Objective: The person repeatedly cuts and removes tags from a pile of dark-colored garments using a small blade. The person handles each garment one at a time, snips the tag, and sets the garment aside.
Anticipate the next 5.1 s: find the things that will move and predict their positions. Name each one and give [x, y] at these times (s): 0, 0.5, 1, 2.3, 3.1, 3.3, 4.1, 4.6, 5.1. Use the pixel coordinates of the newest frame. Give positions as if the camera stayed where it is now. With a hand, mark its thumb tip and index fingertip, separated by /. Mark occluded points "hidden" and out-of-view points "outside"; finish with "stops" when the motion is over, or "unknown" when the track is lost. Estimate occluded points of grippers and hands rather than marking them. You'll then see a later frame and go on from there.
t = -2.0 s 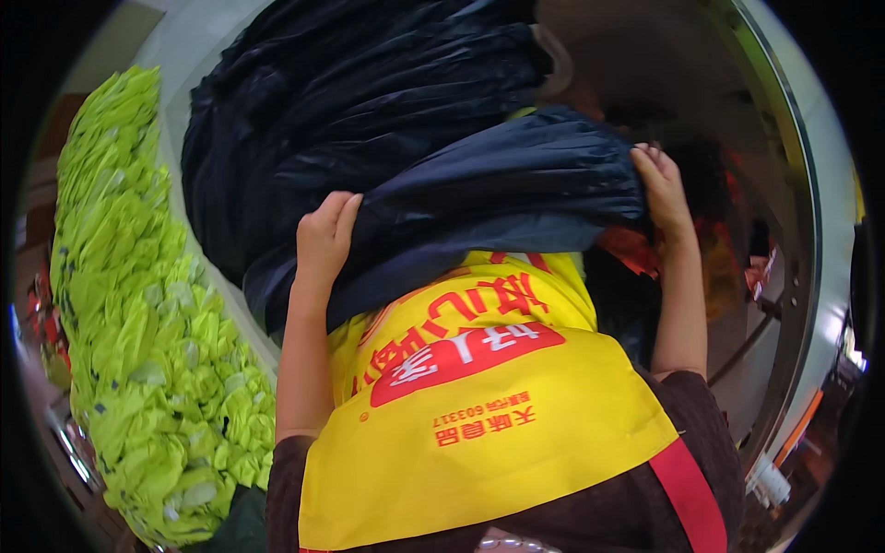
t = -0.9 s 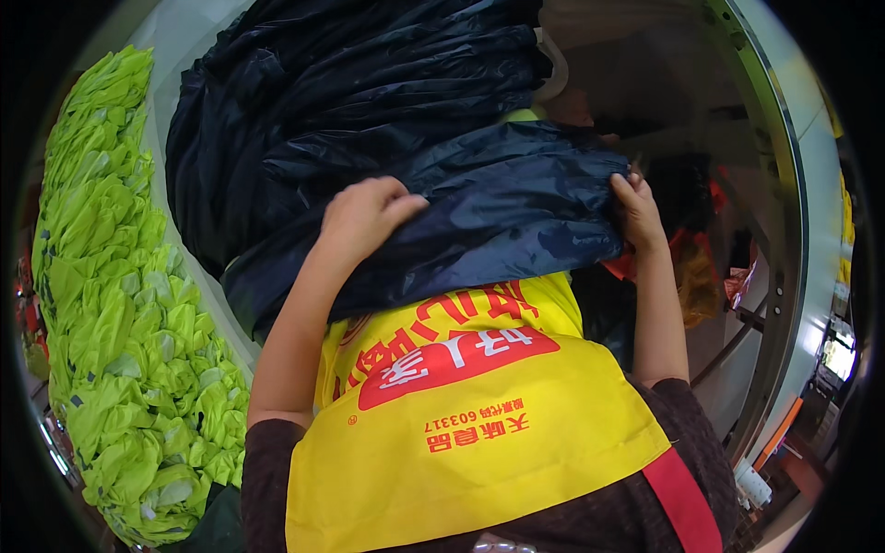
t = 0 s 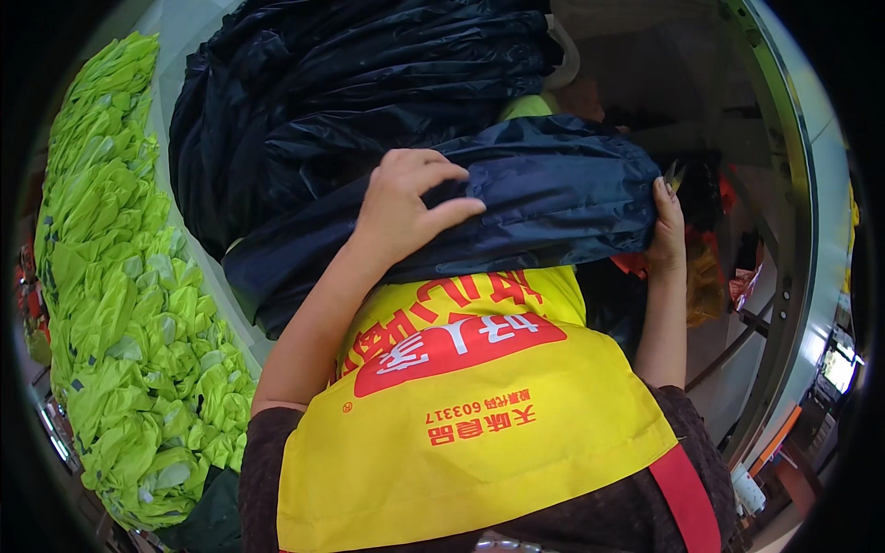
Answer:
small metal thread snips: [673, 176] [664, 186] [505, 244] hidden [534, 200] [533, 125] [482, 157] [437, 159] [505, 113]
navy rain pants: [477, 207] [471, 227] [450, 240] [465, 237] [403, 243] [442, 255] stops
navy rain pants: hidden hidden hidden hidden [346, 158] [358, 148] [360, 217] [347, 202] [344, 203]
left hand: [465, 200]/[455, 175] [481, 198]/[487, 215] [471, 197]/[484, 212] [478, 202]/[487, 218] [330, 200]/[325, 196] [348, 135]/[338, 120] [295, 316]/[281, 305] [299, 216]/[287, 175] [307, 255]/[295, 255]
right hand: [656, 178]/[641, 172] [648, 186]/[650, 196] [496, 228]/[496, 220] [539, 236]/[535, 235] [530, 209]/[537, 213] [519, 137]/[521, 142] [470, 179]/[479, 152] [426, 184]/[429, 179] [493, 112]/[484, 114]

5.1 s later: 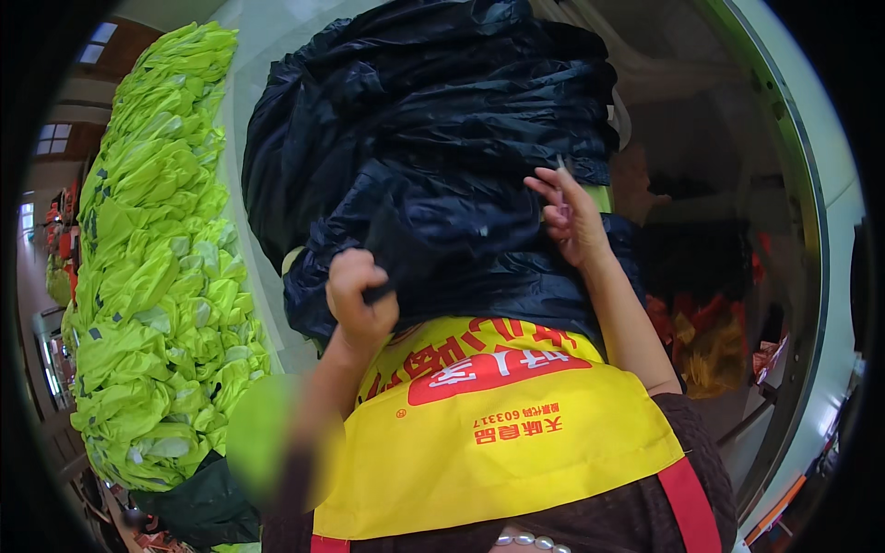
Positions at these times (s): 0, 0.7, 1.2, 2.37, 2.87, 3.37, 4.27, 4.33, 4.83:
small metal thread snips: [561, 177] [484, 242] [528, 170] [559, 153] [536, 140] [559, 201] [565, 211] [557, 213] [544, 219]
navy rain pants: [422, 235] [414, 242] [410, 191] [426, 209] [398, 233] [398, 232] [401, 238] [402, 238] [410, 236]
left hand: [379, 273]/[374, 271] [363, 240]/[345, 256] [495, 239]/[469, 178] [499, 259]/[491, 246] [499, 250]/[506, 238] [521, 237]/[519, 227] [512, 233]/[524, 219] [512, 234]/[526, 220] [525, 245]/[534, 232]
right hand: [552, 175]/[544, 175] [470, 288]/[467, 236] [503, 175]/[496, 182] [535, 172]/[541, 156] [510, 172]/[514, 161] [510, 234]/[492, 181] [568, 237]/[568, 207] [564, 238]/[564, 207] [550, 241]/[557, 218]

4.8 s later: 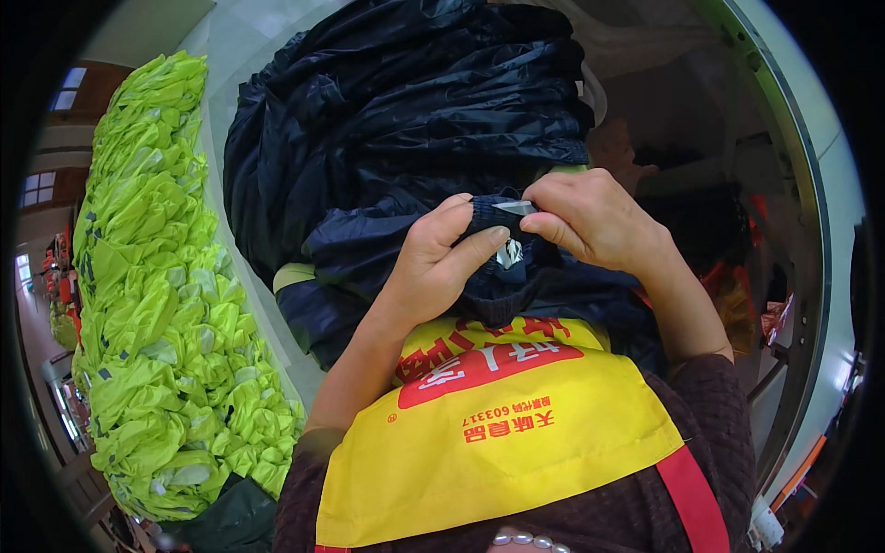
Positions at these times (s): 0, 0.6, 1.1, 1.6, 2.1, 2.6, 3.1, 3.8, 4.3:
small metal thread snips: [517, 207] [512, 215] [495, 194] [546, 227] [495, 224] [591, 118] [499, 230] [500, 223] [579, 169]
navy rain pants: [380, 242] [381, 243] [378, 243] [419, 236] [362, 244] [375, 243] stops
left hand: [499, 237]/[507, 222] [505, 250]/[514, 235] [502, 265]/[506, 244] [399, 198]/[415, 171] [470, 218]/[477, 203] [463, 210]/[475, 206] [467, 216]/[474, 205] [476, 220]/[478, 208] [456, 203]/[467, 195]
right hand: [525, 230]/[531, 204] [521, 233]/[534, 217] [500, 228]/[469, 211] [503, 245]/[515, 233] [470, 242]/[457, 196] [587, 128]/[555, 146] [501, 256]/[522, 221] [502, 242]/[528, 218] [527, 170]/[530, 155]

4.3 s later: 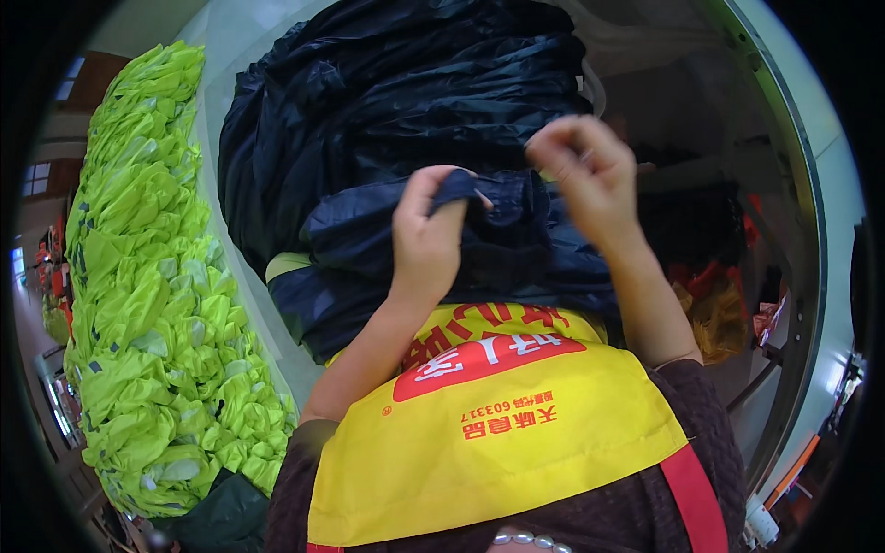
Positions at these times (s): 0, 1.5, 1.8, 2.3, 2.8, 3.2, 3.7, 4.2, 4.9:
small metal thread snips: [584, 156] [541, 168] [547, 180] [690, 140] [665, 140] [572, 188] [637, 145] hidden hidden
navy rain pants: [380, 224] [417, 219] [415, 221] [490, 210] [511, 228] [497, 233] [522, 252] [560, 240] [599, 190]
left hand: [459, 187]/[469, 180] [479, 300]/[477, 279] [522, 322]/[522, 291] [399, 196]/[405, 188] [448, 183]/[460, 199] [453, 185]/[470, 204] [477, 348]/[497, 336] [488, 227]/[487, 256] [465, 186]/[470, 179]
right hand: [532, 154]/[535, 141] [556, 179]/[560, 177] [518, 214]/[538, 196] [663, 176]/[654, 128] [645, 153]/[641, 136] [532, 205]/[541, 175] [625, 152]/[617, 149] [590, 198]/[605, 193] [697, 248]/[699, 239]

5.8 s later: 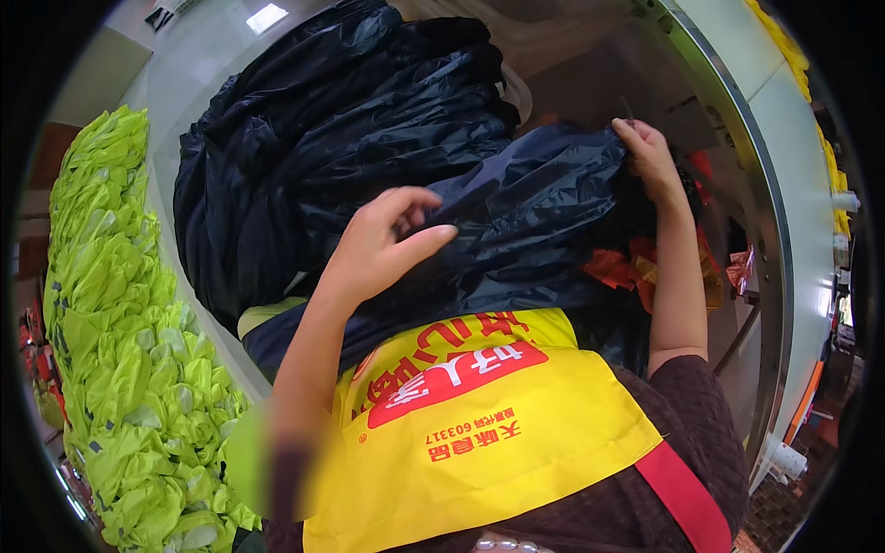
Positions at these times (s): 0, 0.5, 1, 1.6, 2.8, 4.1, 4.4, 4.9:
small metal thread snips: [629, 116] [597, 171] [511, 249] [565, 159] [558, 226] [557, 237] [560, 241] [548, 250]
navy rain pants: [505, 228] [499, 233] [481, 240] [469, 242] [453, 276] [420, 312] [442, 297] [368, 344]
left hand: [443, 228]/[432, 209] [468, 194]/[481, 206] [467, 206]/[480, 210] [521, 273]/[524, 285] [397, 285]/[403, 263] [253, 325]/[252, 309] [405, 260]/[410, 246] [228, 430]/[181, 416]
right hand: [615, 119]/[613, 135] [563, 170]/[564, 157] [511, 234]/[503, 222] [543, 170]/[537, 175] [546, 236]/[547, 235] [543, 251]/[540, 249] [545, 257]/[542, 256] [536, 264]/[531, 266]

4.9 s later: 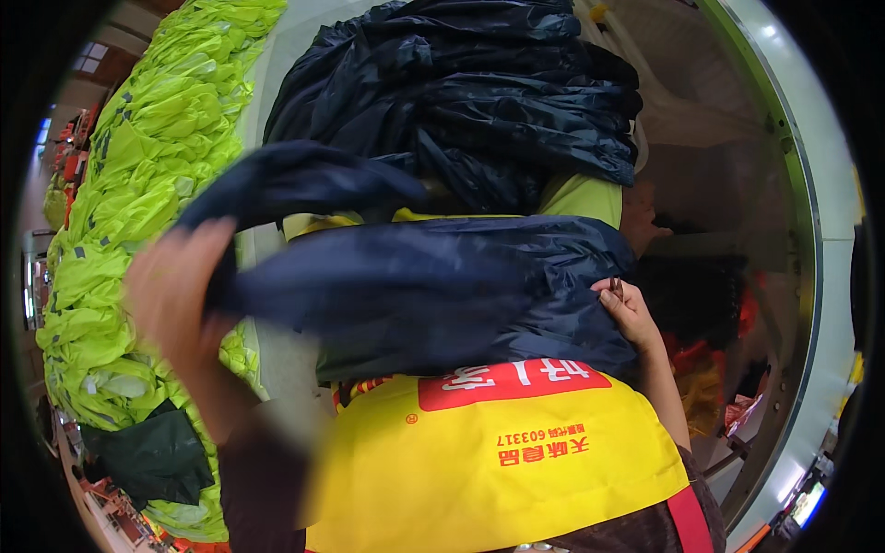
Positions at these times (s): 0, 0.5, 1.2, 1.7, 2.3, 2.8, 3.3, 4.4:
small metal thread snips: [615, 288] [609, 279] [604, 189] [597, 139] [664, 163] [649, 147] [624, 177] hidden
navy rain pants: [429, 276] [463, 287] [491, 267] stops
navy rain pants: hidden hidden hidden hidden [476, 105] [505, 119] [473, 190] [477, 193]
pile of navy garments: [456, 97] [456, 97] [456, 97] [454, 81] [445, 60] [474, 49] stops
left hand: [251, 268]/[216, 218] [312, 299]/[300, 323] [397, 148]/[371, 94] [382, 137]/[365, 97] [319, 110]/[324, 86] [448, 86]/[442, 63] [398, 275]/[415, 266] [380, 283]/[390, 271]
right hand: [600, 294]/[593, 294] [595, 289]/[587, 291] [594, 154]/[628, 139] [576, 144]/[597, 134] [640, 156]/[649, 151] [629, 150]/[626, 151] [637, 140]/[614, 154] [560, 270]/[567, 262]

